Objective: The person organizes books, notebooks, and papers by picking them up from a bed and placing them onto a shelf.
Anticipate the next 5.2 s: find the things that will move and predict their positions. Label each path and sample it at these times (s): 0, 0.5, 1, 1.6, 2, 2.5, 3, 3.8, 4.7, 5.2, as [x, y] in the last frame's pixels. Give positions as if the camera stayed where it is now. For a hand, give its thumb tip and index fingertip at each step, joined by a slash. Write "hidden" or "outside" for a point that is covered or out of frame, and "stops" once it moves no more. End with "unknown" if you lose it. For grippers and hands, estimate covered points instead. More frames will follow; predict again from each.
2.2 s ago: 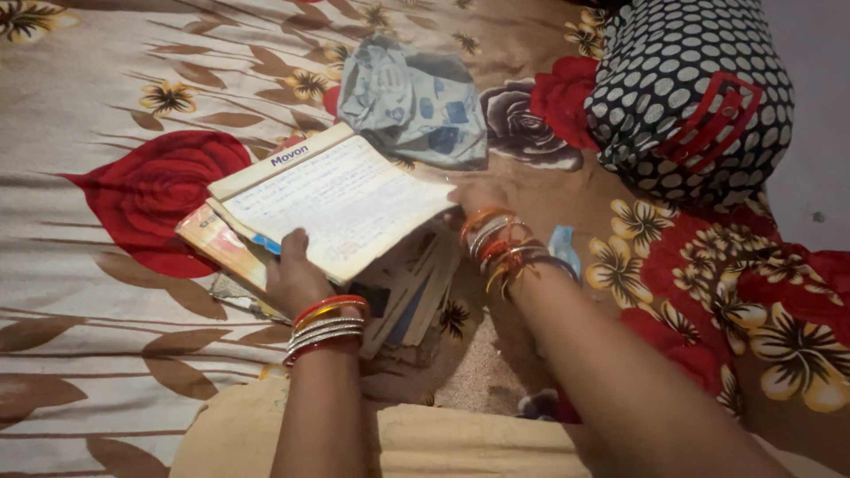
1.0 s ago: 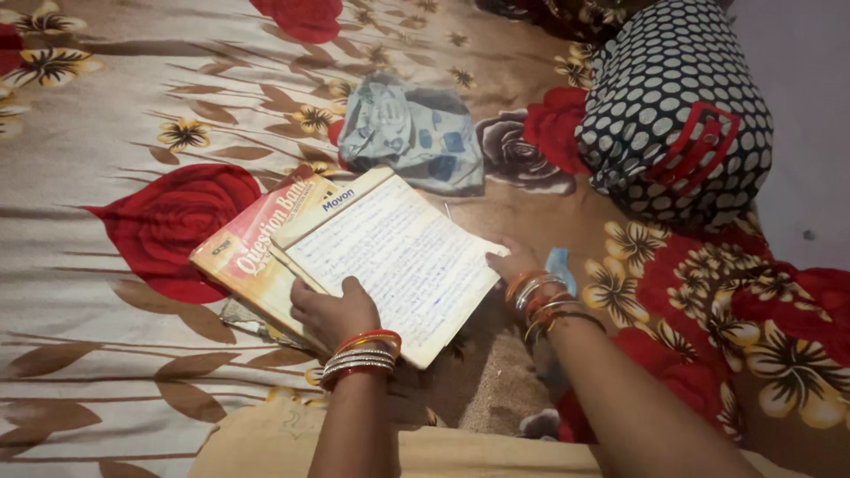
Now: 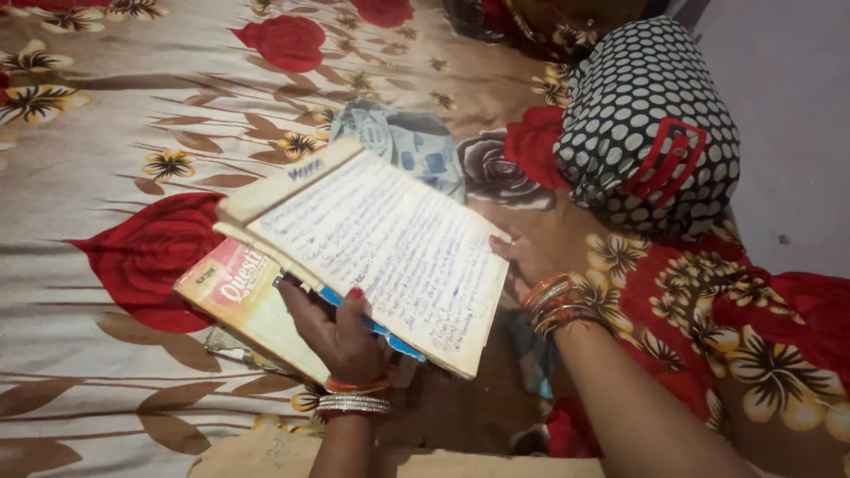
Movon notepad with handwritten pages: [379, 255] [392, 278] [386, 282] [380, 282] [401, 281] [409, 306] [417, 270] [387, 279] [429, 273] [433, 282]
left hand: [351, 291]/[303, 249] [345, 305]/[315, 283] [339, 294]/[319, 278] [328, 292]/[308, 282] [346, 286]/[327, 261] [365, 301]/[339, 298] [378, 286]/[352, 254] [362, 281]/[368, 280] [357, 291]/[336, 278] [381, 314]/[376, 288]
right hand: [490, 238]/[480, 217] [483, 284]/[487, 275] [462, 288]/[468, 287] [457, 287]/[465, 297] [480, 258]/[468, 257] [464, 299]/[464, 299] [472, 284]/[468, 284] [436, 295]/[423, 297] [492, 283]/[473, 285] [477, 320]/[474, 312]

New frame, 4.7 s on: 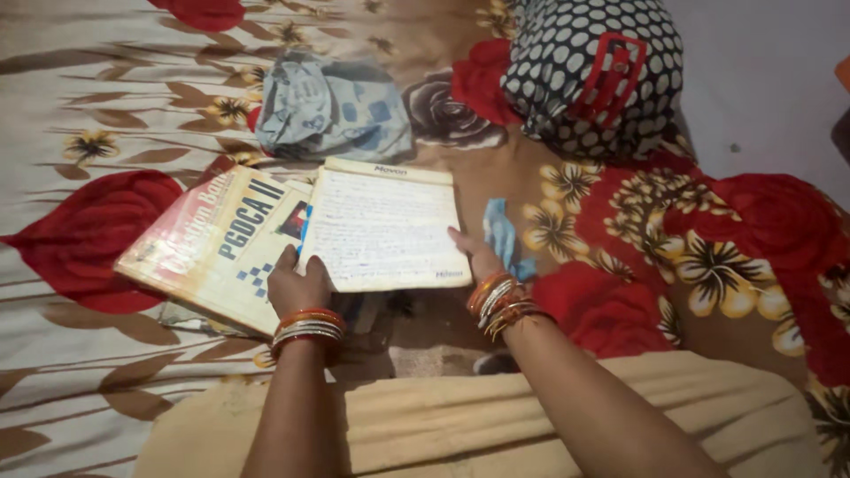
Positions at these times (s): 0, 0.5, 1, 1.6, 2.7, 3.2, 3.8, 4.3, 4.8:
Movon notepad with handwritten pages: [385, 226] [389, 234] [417, 187] [781, 82] outside outside outside outside outside
left hand: [312, 254]/[289, 244] [336, 272]/[330, 247] [356, 238]/[356, 205] [628, 115]/[639, 75] outside outside outside outside outside
right hand: [449, 227]/[432, 232] [439, 266]/[438, 260] [471, 238]/[467, 230] [813, 189]/[806, 178] outside outside outside outside outside

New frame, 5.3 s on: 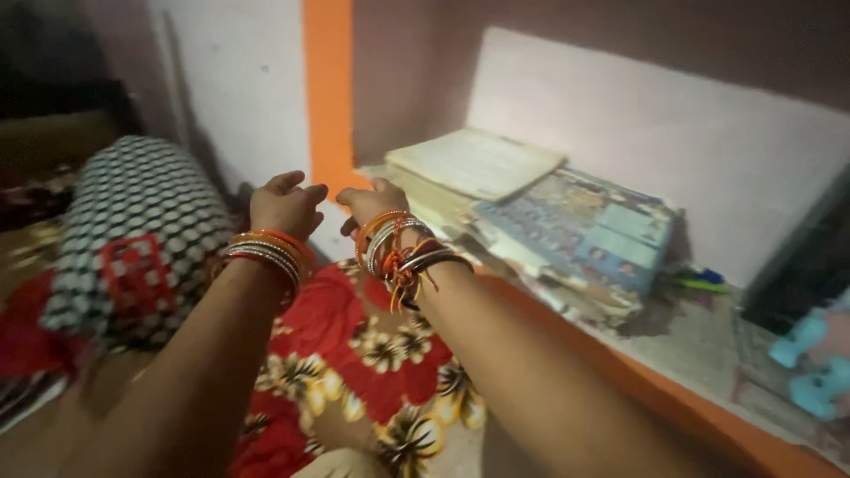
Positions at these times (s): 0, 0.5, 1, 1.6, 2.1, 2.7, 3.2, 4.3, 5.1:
yellow PGDCA II question bank book: outside outside outside outside outside outside outside [32, 341] [361, 180]
left hand: [321, 189]/[301, 177] [90, 314]/[65, 302] outside outside outside outside outside outside [251, 202]/[265, 186]
right hand: [342, 194]/[364, 186] [114, 322]/[114, 317] outside outside outside outside outside [148, 313]/[150, 306] [430, 187]/[426, 174]

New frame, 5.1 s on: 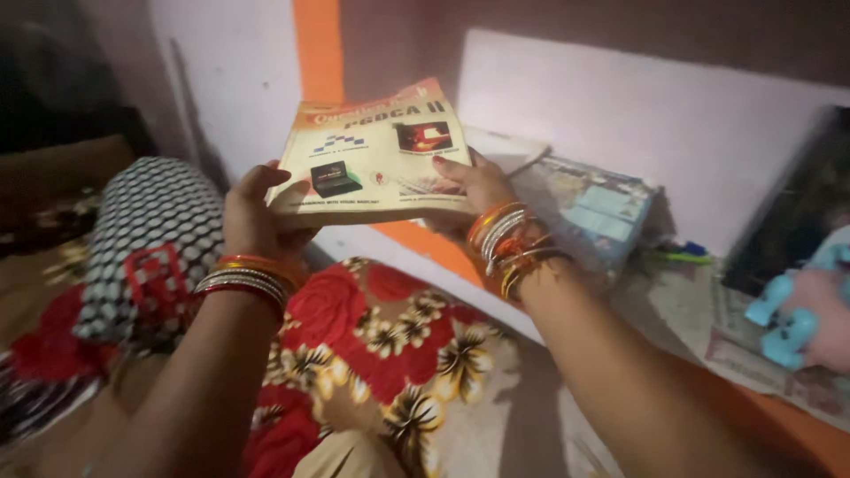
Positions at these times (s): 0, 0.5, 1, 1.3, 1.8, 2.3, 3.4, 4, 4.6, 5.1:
yellow PGDCA II question bank book: [375, 157] [514, 140] [550, 167] [552, 172] [550, 194] [558, 198] [574, 200] [585, 205] [585, 205] hidden
left hand: [280, 175]/[290, 163] [429, 142]/[435, 145] [481, 170]/[463, 160] [478, 176]/[470, 161] [485, 179]/[474, 174] [528, 206]/[502, 181] [533, 225]/[507, 183] [409, 181]/[401, 165] [206, 206]/[198, 191] outside
right hand: [438, 159]/[434, 150] [551, 148]/[546, 146] [585, 176]/[585, 179] [591, 169]/[584, 176] [599, 171]/[589, 176] [529, 167]/[539, 145] [502, 166]/[514, 161] [422, 162]/[444, 149] [236, 222]/[251, 218] [32, 330]/[34, 303]

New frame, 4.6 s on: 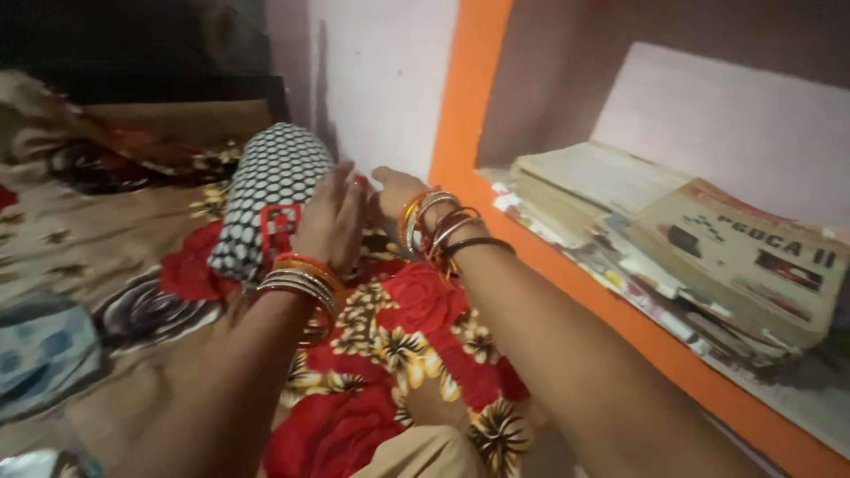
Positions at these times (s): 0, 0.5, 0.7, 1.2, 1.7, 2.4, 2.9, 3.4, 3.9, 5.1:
blue and white COPA handbook: hidden outside outside outside outside outside outside outside [10, 438] [470, 223]
left hand: [356, 177]/[346, 162] [149, 246]/[142, 226] [74, 307]/[62, 284] outside outside outside outside outside outside [399, 217]/[398, 190]
right hand: [364, 197]/[374, 196] [185, 259]/[188, 236] [100, 314]/[101, 296] outside outside/[40, 451] outside/[61, 431] [25, 466]/[75, 422] [73, 390]/[105, 394] [138, 337]/[152, 346] [547, 184]/[555, 173]

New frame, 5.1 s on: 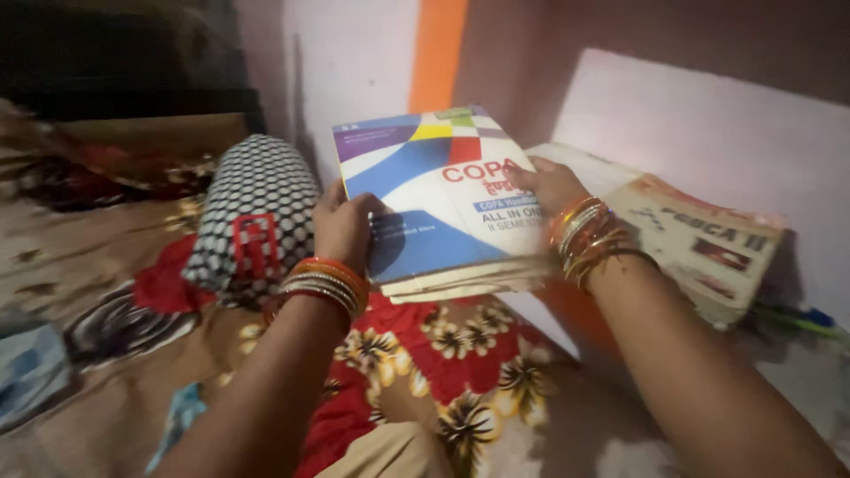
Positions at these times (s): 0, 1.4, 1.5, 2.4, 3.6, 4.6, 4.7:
blue and white COPA handbook: [438, 199] [543, 167] [545, 164] [562, 160] [540, 174] hidden hidden
left hand: [373, 204]/[371, 180] [464, 172]/[449, 166] [468, 166]/[451, 166] [524, 185]/[522, 173] [254, 290]/[245, 272] outside outside
right hand: [506, 171]/[513, 164] [587, 168]/[594, 182] [574, 163]/[584, 164] [555, 179]/[553, 172] [271, 299]/[263, 287] outside outside

